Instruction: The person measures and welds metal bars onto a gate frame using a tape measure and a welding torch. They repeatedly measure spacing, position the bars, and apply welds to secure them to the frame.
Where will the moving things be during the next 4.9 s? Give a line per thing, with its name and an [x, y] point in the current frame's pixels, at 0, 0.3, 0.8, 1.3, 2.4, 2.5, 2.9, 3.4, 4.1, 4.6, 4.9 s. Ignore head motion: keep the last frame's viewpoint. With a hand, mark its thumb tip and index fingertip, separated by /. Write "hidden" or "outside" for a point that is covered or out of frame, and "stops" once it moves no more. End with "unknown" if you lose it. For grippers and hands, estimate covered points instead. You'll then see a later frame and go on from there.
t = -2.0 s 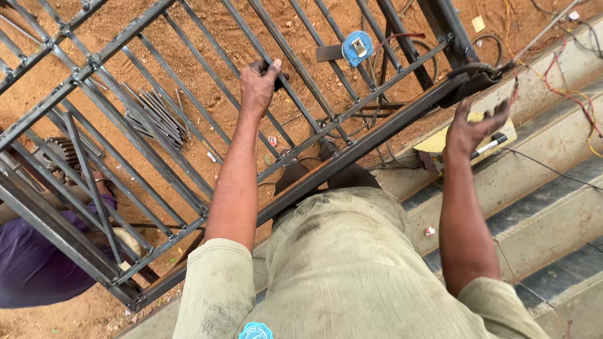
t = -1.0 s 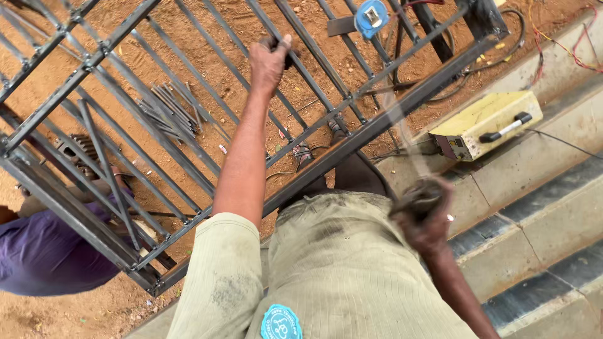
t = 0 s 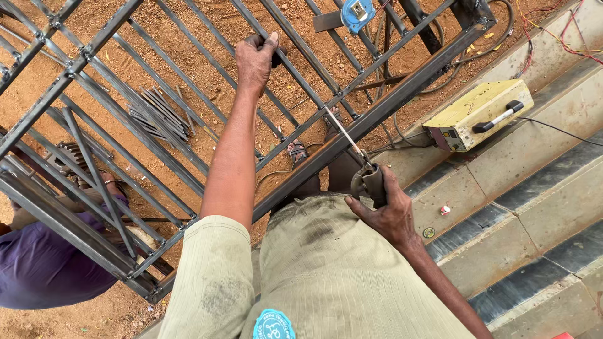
black welding electrode holder with rod: [370, 184] [368, 182] [367, 184] [366, 184] [368, 185] [368, 187] [368, 186] [382, 187] [520, 79] [511, 44] [487, 17]
small dark metal spacer block: [267, 50] [267, 50] [267, 50] [262, 46] [266, 53] [266, 55] [268, 56] [272, 55] [266, 41] [268, 30] [258, 33]
left hand: [275, 36]/[276, 42] [276, 36]/[276, 44] [275, 38]/[276, 43] [277, 38]/[276, 46] [278, 43]/[278, 51] [278, 43]/[278, 53] [276, 44]/[277, 52] [280, 41]/[279, 49] [274, 27]/[275, 33] [276, 14]/[279, 23] [267, 19]/[270, 27]
right hand: [349, 200]/[380, 164] [348, 201]/[377, 164] [346, 201]/[375, 165] [346, 201]/[374, 167] [348, 202]/[375, 167] [348, 203]/[374, 168] [348, 205]/[373, 168] [356, 199]/[379, 171] [497, 78]/[527, 73] [479, 44]/[538, 36] [455, 25]/[507, 18]

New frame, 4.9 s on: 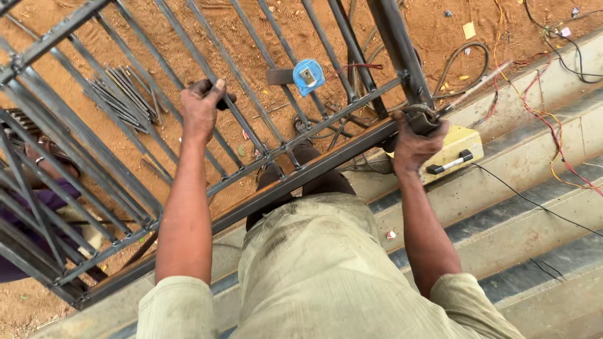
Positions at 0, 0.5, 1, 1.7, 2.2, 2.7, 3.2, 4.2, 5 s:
black welding electrode holder with rod: [421, 120] [406, 122] [278, 52] stops
steel bending wrench with jaw head: hidden hidden hidden hidden hidden [164, 164] [164, 164] [209, 249] [87, 83]
small dark metal spacer block: [214, 93] [233, 88] [241, 74] [162, 135] [218, 254] hidden hidden hidden [87, 71]
left hand: [225, 83]/[227, 88] [237, 73]/[240, 82] [246, 61]/[248, 66] [165, 127]/[168, 131] [218, 246]/[217, 248] [244, 215]/[237, 226] [234, 195]/[239, 211] [210, 232]/[213, 235] [97, 48]/[112, 64]
right hand: [397, 117]/[436, 122] [404, 121]/[436, 117] [412, 122]/[438, 118] [325, 184]/[333, 174] [185, 219]/[187, 207] [193, 225]/[194, 220] [190, 175]/[182, 168] [226, 228]/[231, 220] [174, 127]/[179, 115]

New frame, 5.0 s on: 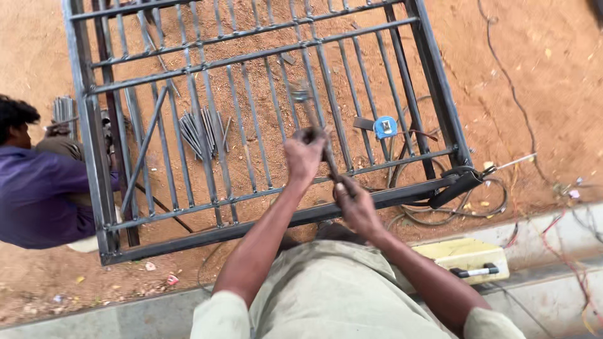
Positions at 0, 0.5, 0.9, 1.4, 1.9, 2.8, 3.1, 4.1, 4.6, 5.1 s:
steel bending wrench with jaw head: [321, 146] [355, 138] [354, 121] [355, 97] [358, 82] [364, 50] [351, 83] [366, 56] stops
small dark metal spacer block: [309, 136] [327, 135] [330, 138] [331, 138] [332, 145] [351, 133] [361, 127] hidden hidden hidden
left hand: [329, 127]/[325, 137] [335, 130]/[334, 136] [342, 138]/[327, 136] [341, 141]/[338, 143] [339, 148]/[337, 145] [387, 122]/[382, 112] [387, 121]/[381, 118] [382, 124]/[375, 121] [382, 132]/[371, 122] [381, 120]/[369, 130]
right hand: [338, 186]/[334, 178] [358, 161]/[349, 158] [356, 142]/[347, 141] [360, 120]/[347, 120] [359, 99]/[354, 104] [351, 103]/[338, 93] [424, 89]/[382, 93] [364, 121]/[363, 134] [351, 131]/[370, 141] [347, 135]/[366, 148]

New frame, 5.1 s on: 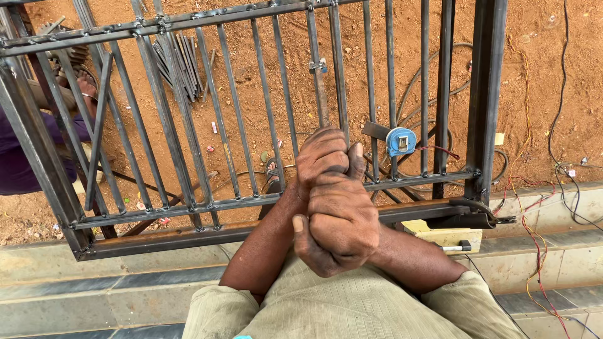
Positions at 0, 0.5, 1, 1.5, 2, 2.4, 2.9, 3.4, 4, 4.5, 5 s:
left hand: [359, 150]/[343, 164] [354, 145]/[337, 167] [360, 140]/[333, 161] [359, 132]/[344, 141] [391, 147]/[384, 141] [385, 126]/[376, 130] [380, 135]/[365, 134] [380, 150]/[372, 128] [380, 150]/[374, 123] [384, 147]/[379, 130] [378, 131]/[368, 132]
right hand: [302, 220]/[326, 237] [295, 220]/[321, 237] [282, 212]/[305, 226] [311, 206]/[329, 211] [363, 161]/[368, 182] [347, 118]/[366, 155] [304, 160]/[355, 170] [296, 156]/[318, 176] [293, 151]/[320, 172] [300, 152]/[324, 173] [297, 140]/[326, 167]

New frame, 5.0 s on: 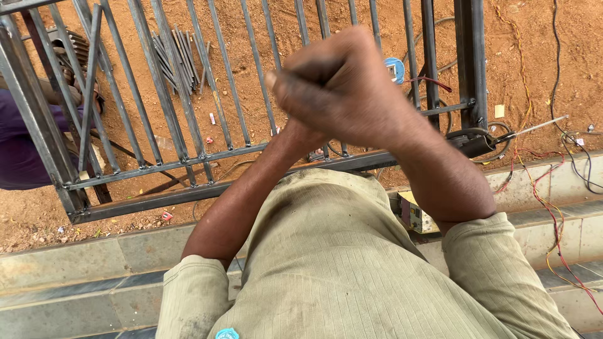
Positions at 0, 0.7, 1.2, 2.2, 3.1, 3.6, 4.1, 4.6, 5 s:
steel bending wrench with jaw head: hidden [319, 137] [270, 199] [216, 180] [245, 191] [254, 160] [264, 129] [274, 95] [274, 95]
small dark metal spacer block: hidden [261, 174] [241, 240] [221, 238] [224, 214] [230, 208] [238, 201] [247, 193] [322, 100]
left hand: [364, 102]/[355, 105] [274, 171]/[268, 169] [259, 231]/[249, 241] [220, 226]/[231, 234] [212, 208]/[214, 208] [257, 178]/[252, 180] [252, 190]/[240, 182] [254, 194]/[249, 196] [336, 109]/[325, 99]
right hand: [270, 78]/[301, 108] [464, 43]/[455, 70] [330, 143]/[335, 110] [337, 149]/[331, 136] [312, 150]/[307, 137] [309, 165]/[310, 152] [326, 180]/[327, 167] [416, 141]/[421, 143] [446, 147]/[477, 158]

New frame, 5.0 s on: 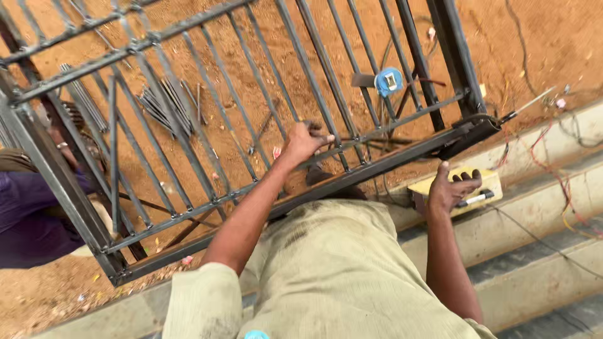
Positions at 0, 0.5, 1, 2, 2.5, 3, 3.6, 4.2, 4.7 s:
black welding electrode holder with rod: [471, 135] [489, 118] [500, 119] outside outside outside [482, 14] [418, 2] [418, 2]
small dark metal spacer block: [317, 132] [328, 128] [316, 104] [301, 35] [315, 95] [330, 127] [271, 120] [253, 120] [226, 131]
left hand: [332, 139]/[319, 130] [348, 140]/[328, 125] [336, 110]/[318, 99] [303, 22]/[300, 17] [326, 95]/[319, 93] [341, 130]/[336, 129] [281, 119]/[274, 119] [262, 114]/[257, 113] [231, 126]/[225, 126]
right hand: [445, 165]/[477, 173] [452, 143]/[486, 148] [473, 151]/[498, 151] [461, 127]/[475, 114] [465, 118]/[474, 110] [462, 123]/[474, 109] [427, 116]/[450, 111] [426, 116]/[466, 105] [363, 11]/outside

